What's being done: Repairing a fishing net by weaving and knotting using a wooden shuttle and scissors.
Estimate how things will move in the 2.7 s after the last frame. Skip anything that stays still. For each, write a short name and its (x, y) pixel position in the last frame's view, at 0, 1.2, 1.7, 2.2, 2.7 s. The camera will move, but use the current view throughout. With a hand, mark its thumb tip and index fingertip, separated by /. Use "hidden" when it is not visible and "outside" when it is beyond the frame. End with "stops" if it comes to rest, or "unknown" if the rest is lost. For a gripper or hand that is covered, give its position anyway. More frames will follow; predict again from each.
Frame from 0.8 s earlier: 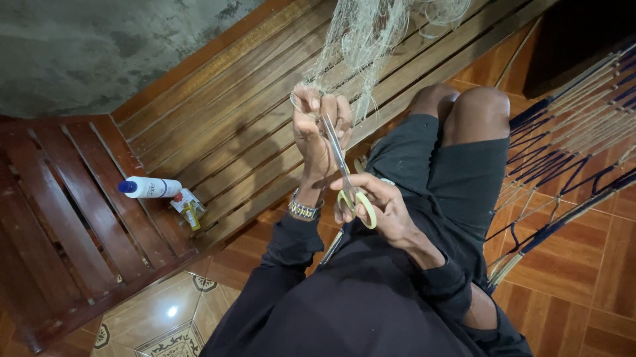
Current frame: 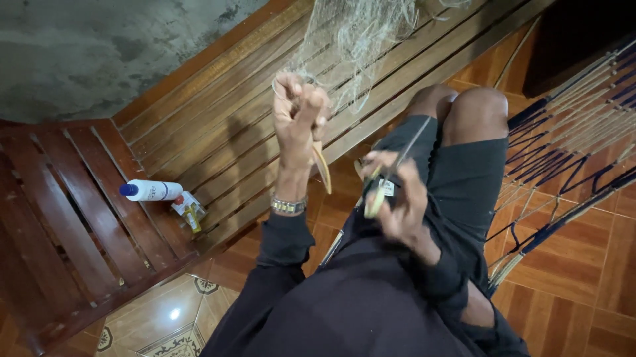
scissors with pale yellow handles: (390, 177) (355, 127) stops
wooden netting shuttle: (322, 165) (350, 170) (401, 158) (444, 130) (506, 159)
translucent white fishing net: (350, 42) (356, 37) (382, 42) (411, 63) (422, 71)
left hand: (313, 93)/(296, 90) (305, 92)/(325, 97) (306, 111)/(335, 98) (340, 153)/(360, 124) (291, 121)/(291, 93)
right hand: (364, 199)/(378, 159) (353, 154)/(333, 160) (397, 171)/(394, 168) (421, 149)/(410, 145) (482, 169)/(467, 163)

